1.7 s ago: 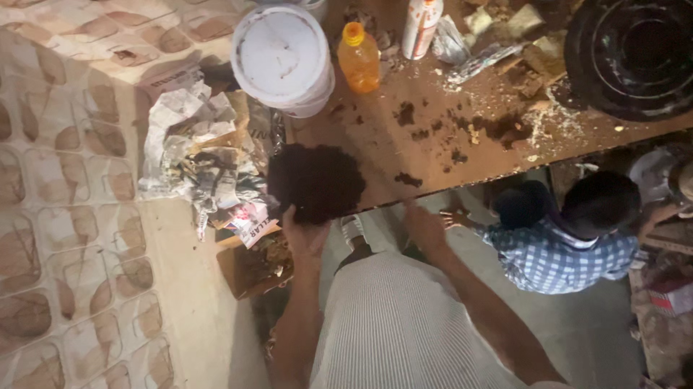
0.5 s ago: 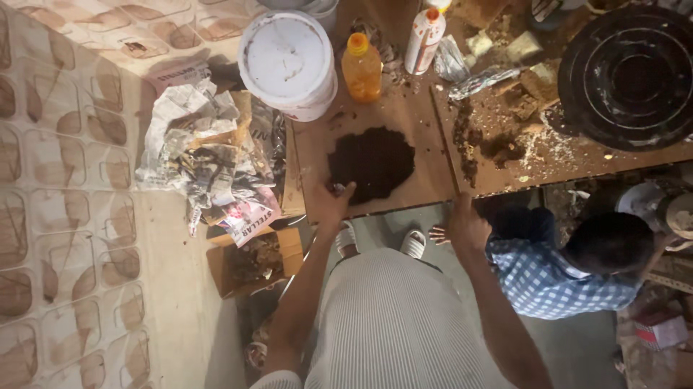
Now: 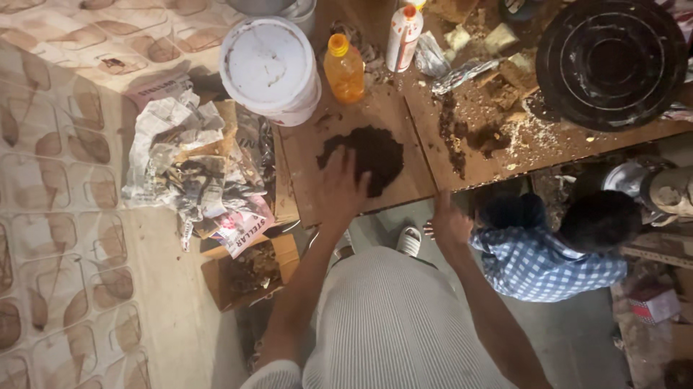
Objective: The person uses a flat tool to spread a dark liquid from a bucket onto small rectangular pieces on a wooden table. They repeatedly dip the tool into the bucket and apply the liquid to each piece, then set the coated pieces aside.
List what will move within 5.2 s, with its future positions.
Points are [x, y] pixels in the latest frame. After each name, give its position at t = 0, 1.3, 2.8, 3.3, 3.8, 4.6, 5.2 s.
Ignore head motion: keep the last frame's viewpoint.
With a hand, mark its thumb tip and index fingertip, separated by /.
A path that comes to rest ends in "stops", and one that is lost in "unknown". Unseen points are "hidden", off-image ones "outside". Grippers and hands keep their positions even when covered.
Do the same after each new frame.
dark chocolate cake slab: [365, 159] [356, 159] [356, 161] [344, 167] stops
long serrated knife: [426, 160] [399, 157] [425, 163] [422, 166] [372, 174] [377, 176] [377, 179]
left hand: [368, 175]/[351, 150] [390, 149]/[384, 125] [402, 157]/[376, 124] [377, 207]/[379, 169] [351, 157]/[335, 133] [352, 155]/[339, 131] [353, 153]/[340, 128]
right hand: [437, 202]/[443, 195] [411, 205]/[413, 198] [435, 220]/[444, 209] [443, 215]/[445, 213] [392, 203]/[391, 179] [405, 228]/[403, 197] [403, 223]/[404, 208]

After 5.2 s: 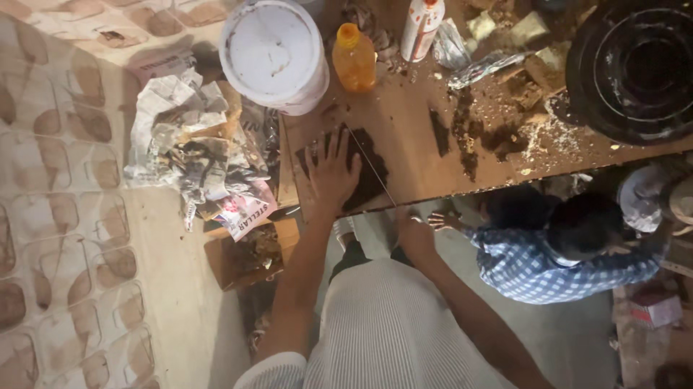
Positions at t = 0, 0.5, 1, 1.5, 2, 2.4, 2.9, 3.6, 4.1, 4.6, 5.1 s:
long serrated knife: [379, 178] [415, 160] [360, 174] [349, 174] [351, 177] [347, 175] [348, 180] [347, 176] [348, 176] stops
left hand: [357, 155]/[345, 129] [313, 174]/[291, 166] [337, 191]/[327, 169] [339, 189]/[330, 166] [341, 189]/[329, 167] [338, 191]/[328, 169] [339, 191]/[329, 169] [318, 202]/[310, 184] [319, 202]/[312, 184] [323, 199]/[315, 181] [354, 172]/[340, 154]
right hand: [403, 226]/[405, 210] [427, 216]/[436, 197] [385, 227]/[387, 206] [373, 220]/[378, 198] [370, 219]/[374, 208] [370, 219]/[375, 209] [366, 218]/[373, 206] [368, 219]/[375, 213] [368, 219]/[374, 215] [369, 218]/[378, 209] [375, 225]/[376, 202]

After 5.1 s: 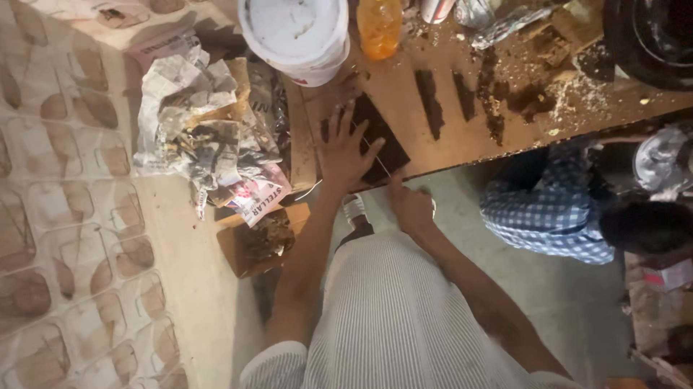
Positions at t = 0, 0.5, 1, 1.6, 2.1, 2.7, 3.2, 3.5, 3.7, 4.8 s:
long serrated knife: [374, 153] [367, 152] [369, 150] [356, 161] [355, 163] [356, 161] [367, 181] [363, 174] [365, 178] [425, 145]
left hand: [382, 140]/[366, 123] [398, 163]/[385, 148] [341, 155]/[320, 137] [331, 155]/[312, 134] [332, 151]/[319, 129] [334, 152]/[321, 130] [334, 150]/[320, 128] [336, 150]/[321, 128] [335, 149]/[320, 127] [418, 119]/[392, 102]
right hand: [400, 199]/[401, 174] [397, 192]/[400, 177] [389, 191]/[396, 186] [386, 204]/[388, 192] [382, 207]/[386, 200] [382, 205]/[387, 202] [394, 228]/[391, 218] [395, 222]/[397, 210] [390, 223]/[392, 216] [440, 190]/[445, 185]

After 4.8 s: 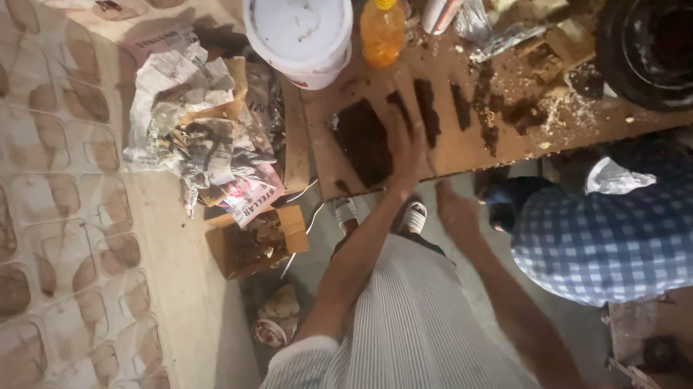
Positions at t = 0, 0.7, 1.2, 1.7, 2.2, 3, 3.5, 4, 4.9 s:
dark chocolate cake slab: [363, 142] [363, 142] [363, 142] [363, 142] [363, 142] [363, 142] [363, 142] [363, 142] [352, 79]
long serrated knife: [424, 151] [454, 141] [487, 139] [460, 139] [467, 125] outside hidden hidden hidden
dark cake trimming strip: [460, 106] [460, 106] [460, 106] [460, 106] [461, 112] outside hidden hidden hidden
dark cake trimming strip: [428, 111] [434, 100] [451, 91] [445, 90] [447, 82] outside hidden hidden hidden
dark cake trimming strip: [398, 108] [420, 95] [439, 91] [433, 89] [436, 82] outside hidden hidden hidden
left hand: [419, 125]/[393, 108] [443, 110]/[406, 100] [464, 103]/[425, 88] [457, 101]/[418, 89] [459, 83]/[426, 81] outside outside [386, 114]/[349, 123] [336, 84]/[336, 65]
right hand: [439, 196]/[444, 190] [466, 185]/[472, 180] [497, 188]/[500, 186] [464, 183]/[470, 181] [472, 184]/[477, 181] outside outside unknown

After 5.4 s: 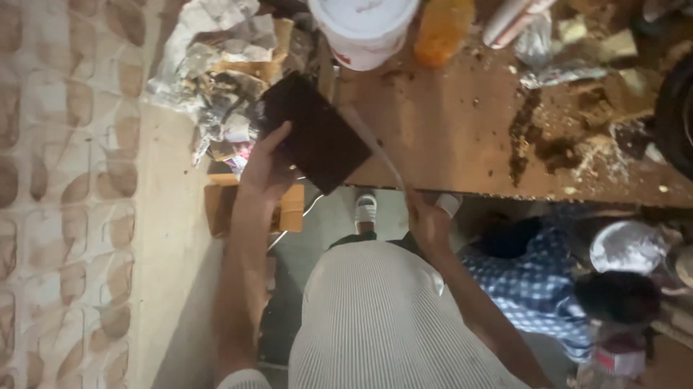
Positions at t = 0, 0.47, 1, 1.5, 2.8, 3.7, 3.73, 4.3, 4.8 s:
dark chocolate cake slab: [312, 132] [382, 126] [390, 130] [402, 127] [401, 135] [407, 139] stops
long serrated knife: [384, 160] [457, 150] [472, 147] [461, 147] [472, 151] [487, 138] [491, 139] [511, 190] [508, 161]
left hand: [291, 125]/[294, 113] [363, 132]/[369, 126] [341, 170]/[336, 161] [382, 132]/[362, 103] [390, 167]/[387, 140] [489, 186]/[488, 187] [490, 185]/[487, 186] [517, 95]/[511, 95] [478, 106]/[488, 97]
right hand: [413, 209]/[411, 187] [458, 201]/[465, 186] [473, 201]/[483, 186] [463, 202]/[470, 192] [469, 203]/[472, 194] [474, 203]/[489, 195] [476, 205]/[492, 196] [501, 243]/[516, 236] [499, 210]/[488, 204]

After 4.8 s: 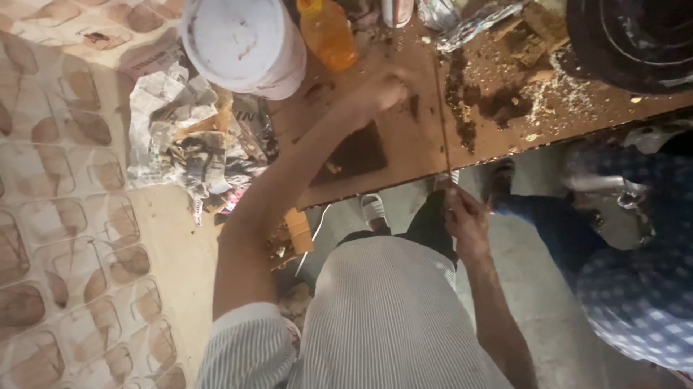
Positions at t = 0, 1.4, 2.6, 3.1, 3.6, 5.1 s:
dark chocolate cake slab: [343, 153] [330, 162] [334, 162] [335, 157] [336, 158] [344, 155]
long serrated knife: [444, 140] [395, 171] [394, 167] [399, 183] [393, 188] [369, 182]
left hand: [398, 98]/[406, 85] [372, 144]/[364, 113] [370, 142]/[363, 111] [369, 141]/[361, 113] [368, 141]/[360, 113] [332, 150]/[321, 124]
right hand: [451, 192]/[443, 188] [403, 210]/[414, 192] [406, 205]/[415, 186] [408, 217]/[416, 198] [402, 222]/[410, 204] [381, 218]/[388, 198]

